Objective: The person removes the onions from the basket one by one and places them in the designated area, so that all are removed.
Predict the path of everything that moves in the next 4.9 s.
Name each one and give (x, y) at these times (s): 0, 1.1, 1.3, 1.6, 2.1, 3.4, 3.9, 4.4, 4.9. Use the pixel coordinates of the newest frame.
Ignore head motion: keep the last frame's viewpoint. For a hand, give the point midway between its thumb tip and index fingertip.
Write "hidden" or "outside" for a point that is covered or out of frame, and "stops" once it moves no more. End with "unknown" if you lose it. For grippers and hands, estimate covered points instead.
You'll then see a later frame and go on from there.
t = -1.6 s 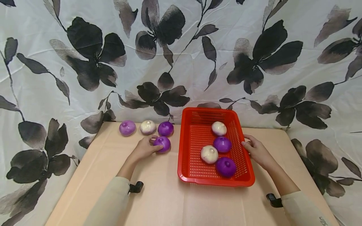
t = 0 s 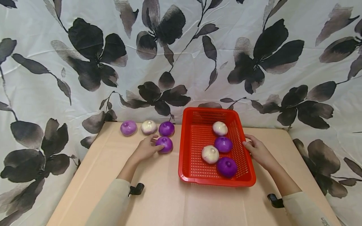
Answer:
white onion: (220, 129) (220, 129) (220, 129) (220, 129) (220, 129) (219, 126) (219, 121) (214, 113) (202, 110)
left hand: (159, 141) (189, 106) (202, 105) (215, 108) (216, 121) (219, 125) (218, 119) (214, 110) (201, 106)

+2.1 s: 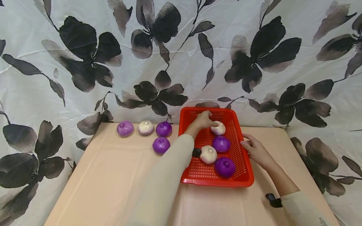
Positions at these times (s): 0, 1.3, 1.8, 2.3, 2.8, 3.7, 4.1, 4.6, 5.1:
white onion: (218, 128) (217, 126) (217, 121) (211, 113) (199, 109) (151, 127) (140, 136) (139, 141) (141, 142)
left hand: (214, 121) (216, 124) (216, 118) (211, 110) (198, 106) (147, 125) (135, 134) (133, 139) (135, 139)

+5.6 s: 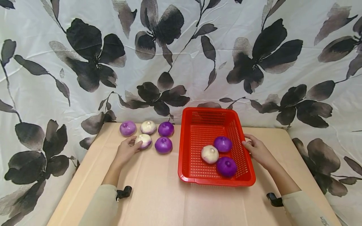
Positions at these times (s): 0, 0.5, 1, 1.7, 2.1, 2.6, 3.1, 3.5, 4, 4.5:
left hand: (137, 140) (137, 139) (138, 140) (136, 137) (136, 128) (151, 115) (189, 104) (212, 112) (220, 129) (225, 140)

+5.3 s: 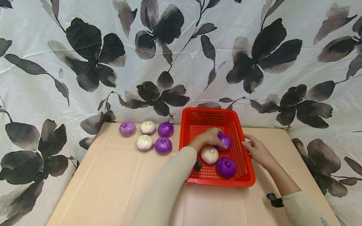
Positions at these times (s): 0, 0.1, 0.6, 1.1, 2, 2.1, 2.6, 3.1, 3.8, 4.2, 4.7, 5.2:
purple onion: (223, 143) (222, 141) (219, 131) (210, 125) (151, 125) (143, 127) (121, 135) (121, 142) stops
left hand: (225, 141) (225, 140) (221, 130) (213, 124) (150, 124) (143, 126) (120, 134) (119, 140) stops

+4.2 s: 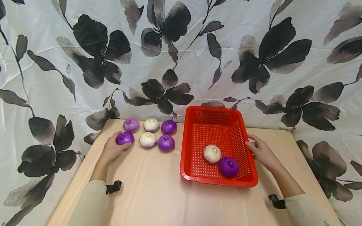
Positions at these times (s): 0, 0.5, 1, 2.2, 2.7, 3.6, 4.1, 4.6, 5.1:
left hand: (123, 137) (122, 138) (121, 137) (139, 117) (184, 113) (218, 126) (217, 141) (215, 149) (215, 152)

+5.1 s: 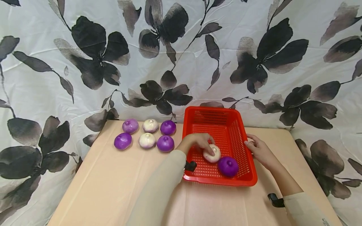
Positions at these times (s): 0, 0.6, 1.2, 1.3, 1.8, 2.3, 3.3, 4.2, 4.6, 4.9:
white onion: (212, 153) (215, 145) (203, 136) (200, 134) (174, 135) (159, 149) (158, 163) (160, 164) stops
left hand: (214, 152) (217, 143) (205, 133) (201, 132) (174, 132) (157, 145) (156, 160) (158, 162) stops

